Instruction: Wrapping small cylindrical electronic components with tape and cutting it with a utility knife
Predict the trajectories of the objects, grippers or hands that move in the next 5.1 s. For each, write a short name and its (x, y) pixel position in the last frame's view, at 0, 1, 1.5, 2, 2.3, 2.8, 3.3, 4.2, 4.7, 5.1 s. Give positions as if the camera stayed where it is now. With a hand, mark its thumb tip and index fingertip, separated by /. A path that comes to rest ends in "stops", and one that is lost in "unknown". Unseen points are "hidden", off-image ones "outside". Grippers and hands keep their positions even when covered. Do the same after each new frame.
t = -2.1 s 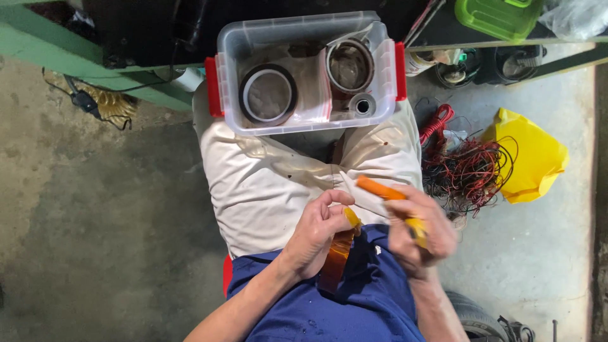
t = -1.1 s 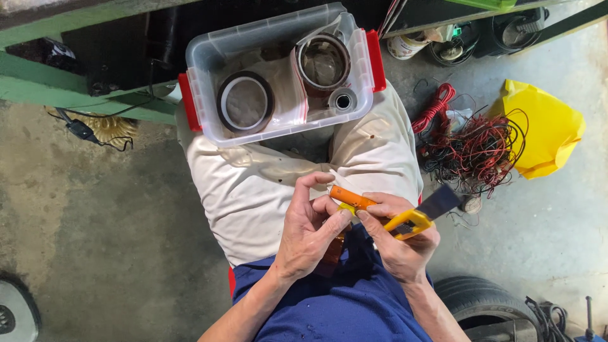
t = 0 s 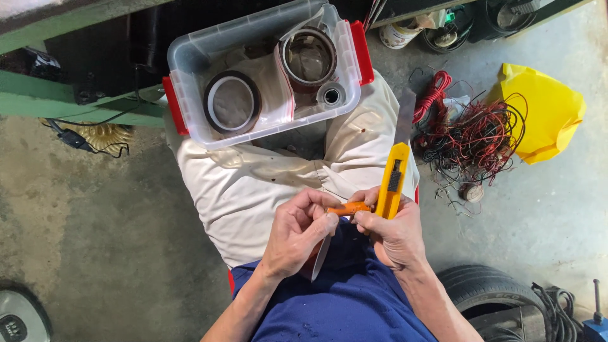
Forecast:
yellow utility knife: (396, 166) (392, 168) (387, 166) (387, 166) (384, 165) (386, 164) (383, 164) (456, 179) (406, 181) (400, 180)
amber tape roll: (316, 255) (320, 254) (318, 252) (318, 252) (319, 252) (319, 252) (317, 248) (312, 258) (331, 252) (330, 251)
orange cylindrical battery cell: (349, 208) (344, 207) (341, 207) (340, 207) (340, 208) (340, 208) (335, 204) (383, 177) (344, 193) (343, 198)
left hand: (335, 216)/(338, 202) (336, 217)/(338, 200) (335, 216)/(335, 200) (333, 215)/(333, 198) (332, 218)/(333, 201) (333, 218)/(333, 201) (326, 212)/(326, 195) (314, 228)/(306, 211) (342, 218)/(324, 189) (343, 214)/(325, 185)
right hand: (352, 215)/(369, 206) (347, 212)/(369, 214) (346, 213)/(363, 211) (351, 214)/(366, 213) (345, 214)/(362, 212) (343, 211)/(362, 211) (346, 207)/(357, 207) (388, 192)/(398, 185) (356, 210)/(359, 207) (349, 214)/(359, 220)

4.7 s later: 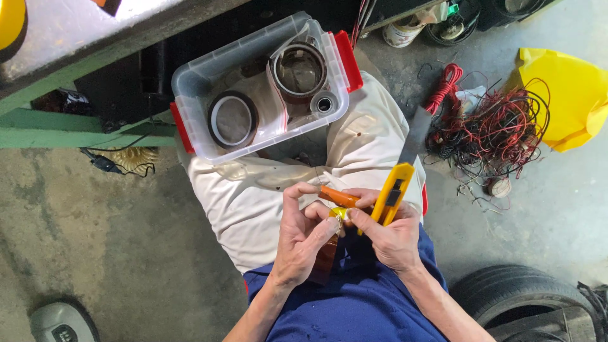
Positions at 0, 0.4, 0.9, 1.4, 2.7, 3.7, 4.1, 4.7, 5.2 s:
yellow utility knife: (399, 181) (393, 179) (392, 175) (393, 174) (375, 170) (384, 178) (379, 176) (360, 192) (368, 202)
amber tape roll: (325, 255) (325, 253) (324, 254) (325, 254) (320, 251) (338, 243) (341, 235) (330, 254) (328, 256)
orange cylindrical battery cell: (339, 197) (337, 201) (337, 200) (340, 202) (336, 204) (338, 211) (336, 207) stops
left hand: (334, 220)/(316, 194) (335, 217)/(317, 190) (334, 215)/(318, 191) (335, 213)/(319, 185) (338, 209)/(335, 198) stops
right hand: (352, 212)/(355, 209) (345, 216)/(355, 222) (350, 213)/(357, 227) (344, 215)/(359, 211) (344, 215)/(351, 203) (347, 212)/(350, 199) (345, 208)/(349, 198) (345, 211)/(350, 204) (346, 209)/(353, 202)

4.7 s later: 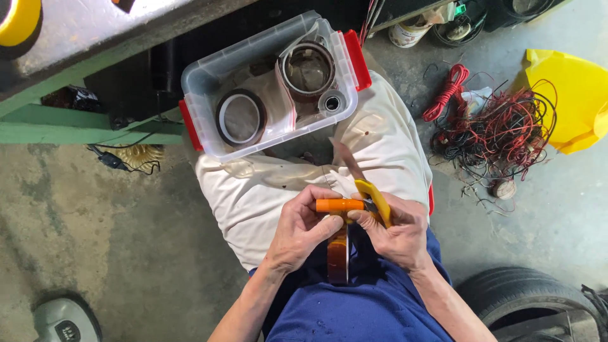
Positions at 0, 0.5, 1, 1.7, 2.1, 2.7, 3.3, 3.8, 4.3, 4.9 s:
yellow utility knife: (369, 192) (377, 202) (379, 209) (375, 185) (369, 197) (378, 190) (379, 175) (353, 181) (343, 198) (354, 187)
amber tape roll: (338, 253) (339, 255) (339, 251) (344, 253) (339, 243) (336, 251) (340, 240) (325, 250) stops
orange cylindrical battery cell: (340, 205) (340, 205) (344, 206) (342, 202) (343, 197) (346, 201) (342, 203) (334, 202) (328, 206) (335, 202)
left hand: (344, 221)/(341, 198) (343, 220)/(342, 197) (347, 221)/(347, 200) (341, 211)/(345, 198) (337, 215)/(332, 178) (341, 218)/(353, 201) (344, 216)/(349, 194) (337, 212)/(341, 191) (332, 228)/(337, 200) (332, 211)/(332, 205)
right hand: (353, 211)/(358, 203) (354, 208)/(361, 202) (356, 210)/(366, 200) (351, 207)/(357, 193) (347, 205)/(357, 200) (348, 208)/(357, 198) (352, 202)/(356, 195) (342, 209)/(349, 192) (337, 212)/(345, 210) (347, 210)/(359, 218)

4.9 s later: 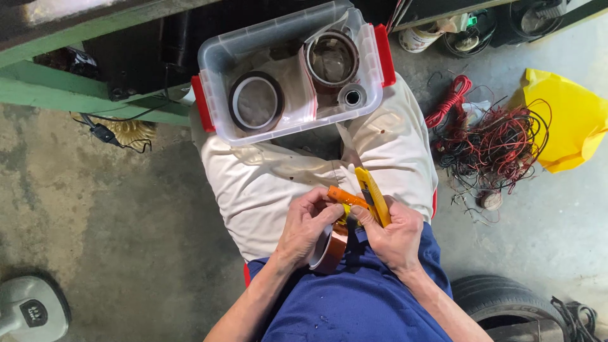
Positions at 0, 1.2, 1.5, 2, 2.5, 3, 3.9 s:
yellow utility knife: (367, 184) (327, 156) (318, 206) (287, 239) (262, 247) (310, 237) (356, 243)
amber tape roll: (329, 248) (293, 191) (275, 183) (267, 196) (267, 196) (261, 199) (314, 236)
orange cylindrical battery cell: (348, 198) (262, 196) (244, 208) (232, 224) (227, 230) (222, 228) (294, 201)
left hand: (345, 206)/(345, 200) (268, 203)/(260, 190) (251, 207)/(253, 205) (232, 223)/(228, 212) (225, 231)/(220, 217) (230, 236)/(216, 215) (293, 208)/(305, 201)
right hand: (358, 206)/(370, 216) (328, 187)/(329, 182) (335, 230)/(325, 209) (310, 269)/(302, 232) (295, 274)/(275, 242) (306, 276)/(316, 237) (379, 268)/(365, 239)

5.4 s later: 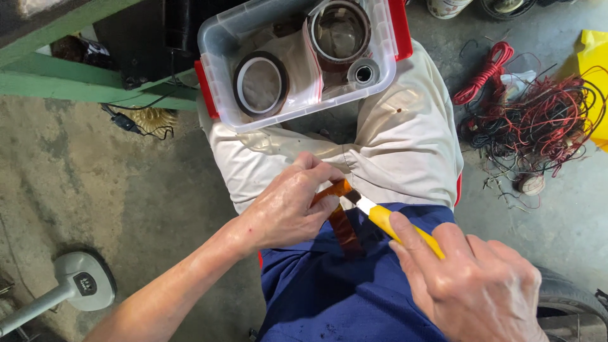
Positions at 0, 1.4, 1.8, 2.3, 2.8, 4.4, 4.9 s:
yellow utility knife: (385, 219) (352, 237) (349, 184) (385, 187) (384, 193) hidden hidden
amber tape roll: (343, 228) (321, 209) (329, 217) (343, 208) (343, 208) hidden hidden
orange cylindrical battery cell: (330, 192) (295, 188) (279, 196) (276, 212) (262, 213) outside outside
left hand: (332, 199)/(346, 184) (300, 196)/(298, 185) (275, 194)/(282, 178) (274, 213)/(272, 188) (278, 212)/(267, 209) outside outside
right hand: (398, 239)/(392, 210) (365, 270)/(360, 218) (342, 217)/(355, 214) (355, 216)/(371, 222) (356, 221)/(362, 219) unknown

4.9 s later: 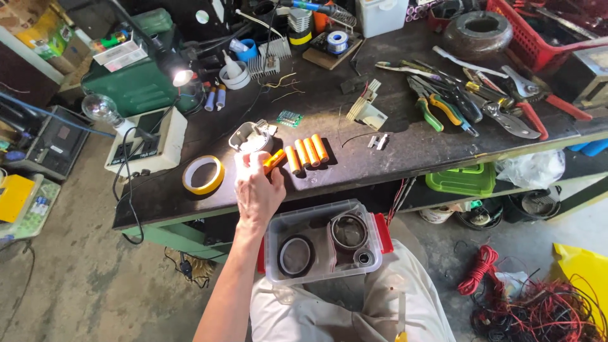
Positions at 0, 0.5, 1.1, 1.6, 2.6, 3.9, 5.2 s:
yellow utility knife: hidden (404, 340) outside outside outside outside outside
orange cylindrical battery cell: (293, 159) (288, 155) outside outside outside stops
left hand: (275, 170)/(266, 154) (296, 175)/(289, 139) outside/(320, 339) outside/(324, 330) outside/(326, 326) outside/(329, 333) outside

